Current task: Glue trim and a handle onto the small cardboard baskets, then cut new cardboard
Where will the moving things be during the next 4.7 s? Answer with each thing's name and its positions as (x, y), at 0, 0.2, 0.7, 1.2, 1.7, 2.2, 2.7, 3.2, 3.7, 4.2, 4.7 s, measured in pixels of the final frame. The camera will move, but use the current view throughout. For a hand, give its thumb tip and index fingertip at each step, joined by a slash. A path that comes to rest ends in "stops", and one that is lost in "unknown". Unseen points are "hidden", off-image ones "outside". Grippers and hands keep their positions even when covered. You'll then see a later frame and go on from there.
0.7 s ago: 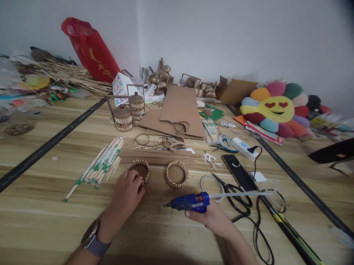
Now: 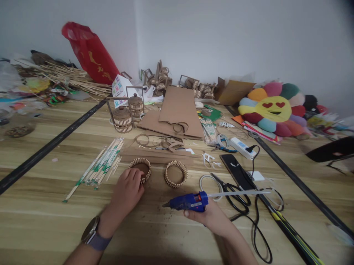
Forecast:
blue hot glue gun: (189, 202) (189, 202) (190, 201) (214, 186) (217, 185) (208, 193) (202, 193) (202, 196) (205, 196) (211, 190) (206, 194)
small round cardboard basket: (175, 174) (175, 174) (175, 174) (177, 173) (179, 171) (175, 185) (174, 186) (176, 190) (175, 190) (167, 185) (164, 183)
left hand: (138, 183)/(144, 177) (136, 184)/(143, 176) (137, 183)/(147, 172) (169, 189)/(175, 182) (172, 182)/(173, 182) (182, 191)/(179, 184) (183, 195)/(180, 188) (183, 192)/(182, 191) (181, 191)/(179, 189) (174, 187)/(170, 186) (169, 191)/(166, 189)
right hand: (181, 213)/(180, 212) (182, 213)/(180, 211) (183, 214)/(180, 211) (206, 192)/(206, 200) (208, 190)/(207, 195) (190, 194)/(191, 188) (186, 194)/(189, 189) (186, 196)/(187, 194) (189, 195)/(188, 194) (209, 194)/(203, 207) (204, 199)/(200, 214)

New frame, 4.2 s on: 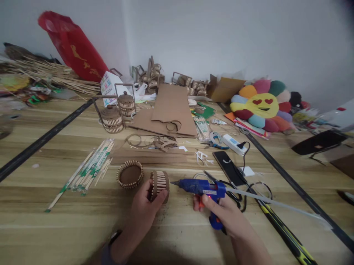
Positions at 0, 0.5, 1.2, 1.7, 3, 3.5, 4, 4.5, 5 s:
blue hot glue gun: (203, 189) (198, 193) (197, 196) (198, 196) (198, 197) (198, 196) (200, 194) (198, 196) (207, 191)
left hand: (165, 188)/(163, 187) (161, 193)/(158, 191) (160, 195)/(158, 193) (160, 195)/(158, 193) (160, 195)/(158, 195) (159, 194)/(156, 194) (158, 193)/(155, 191) (165, 200)/(158, 197) (162, 200)/(157, 198)
right hand: (200, 195)/(195, 207) (195, 199)/(192, 214) (193, 203)/(197, 218) (193, 202)/(200, 218) (192, 202)/(201, 216) (193, 203)/(202, 216) (196, 201)/(199, 219) (198, 204)/(195, 221) (209, 198)/(201, 210)

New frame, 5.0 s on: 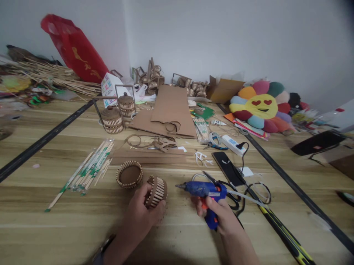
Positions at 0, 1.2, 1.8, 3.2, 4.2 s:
blue hot glue gun: (205, 191) (207, 184) (193, 183) (193, 183) (198, 178)
small round cardboard basket: (156, 192) (163, 194) (171, 194) (169, 197) (161, 190)
left hand: (161, 200)/(156, 198) (163, 198)/(163, 188) (157, 197)/(162, 176) (160, 189)/(172, 186) (163, 201)/(161, 203)
right hand: (207, 198)/(199, 210) (203, 191)/(195, 194) (179, 196)/(182, 185) (180, 193)/(181, 185) (186, 184)/(188, 180)

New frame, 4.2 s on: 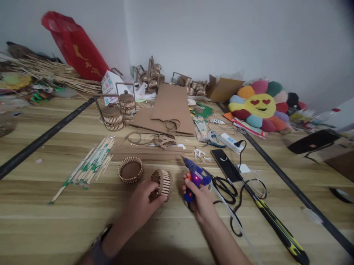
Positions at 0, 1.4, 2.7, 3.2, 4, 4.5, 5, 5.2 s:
blue hot glue gun: (197, 173) (194, 176) (197, 178) (183, 185) (171, 190) (180, 176) (180, 181) (180, 182)
small round cardboard basket: (131, 170) (131, 170) (131, 170) (131, 170) (131, 169) (140, 172) (145, 170) (146, 170)
small round cardboard basket: (161, 185) (164, 179) (161, 168) (161, 168) (161, 168) (167, 158) stops
left hand: (162, 194)/(161, 197) (159, 189)/(161, 173) (146, 193)/(154, 185) unknown
right hand: (185, 178)/(187, 176) (181, 185)/(184, 179) (189, 182)/(187, 183) (176, 191)/(174, 193) (166, 200)/(162, 197) (175, 182)/(173, 183) (175, 187)/(173, 191) (174, 188)/(173, 191)

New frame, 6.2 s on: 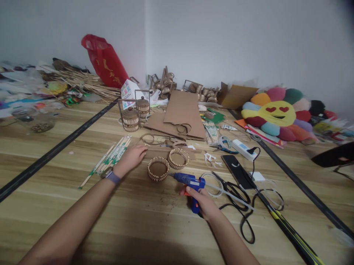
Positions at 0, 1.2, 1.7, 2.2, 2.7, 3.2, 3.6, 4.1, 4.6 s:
blue hot glue gun: (190, 181) (188, 184) (185, 192) (181, 193) (179, 193) stops
narrow cardboard strip: (158, 149) (149, 141) (150, 149) stops
left hand: (144, 153)/(149, 151) (142, 162)/(145, 159) (156, 177)/(161, 176) (156, 180)/(163, 176) (156, 180)/(163, 179) stops
right hand: (186, 186)/(182, 193) (183, 190)/(181, 194) (178, 199)/(175, 193) (175, 198)/(173, 193) (174, 198)/(176, 195) (173, 197)/(175, 198) stops

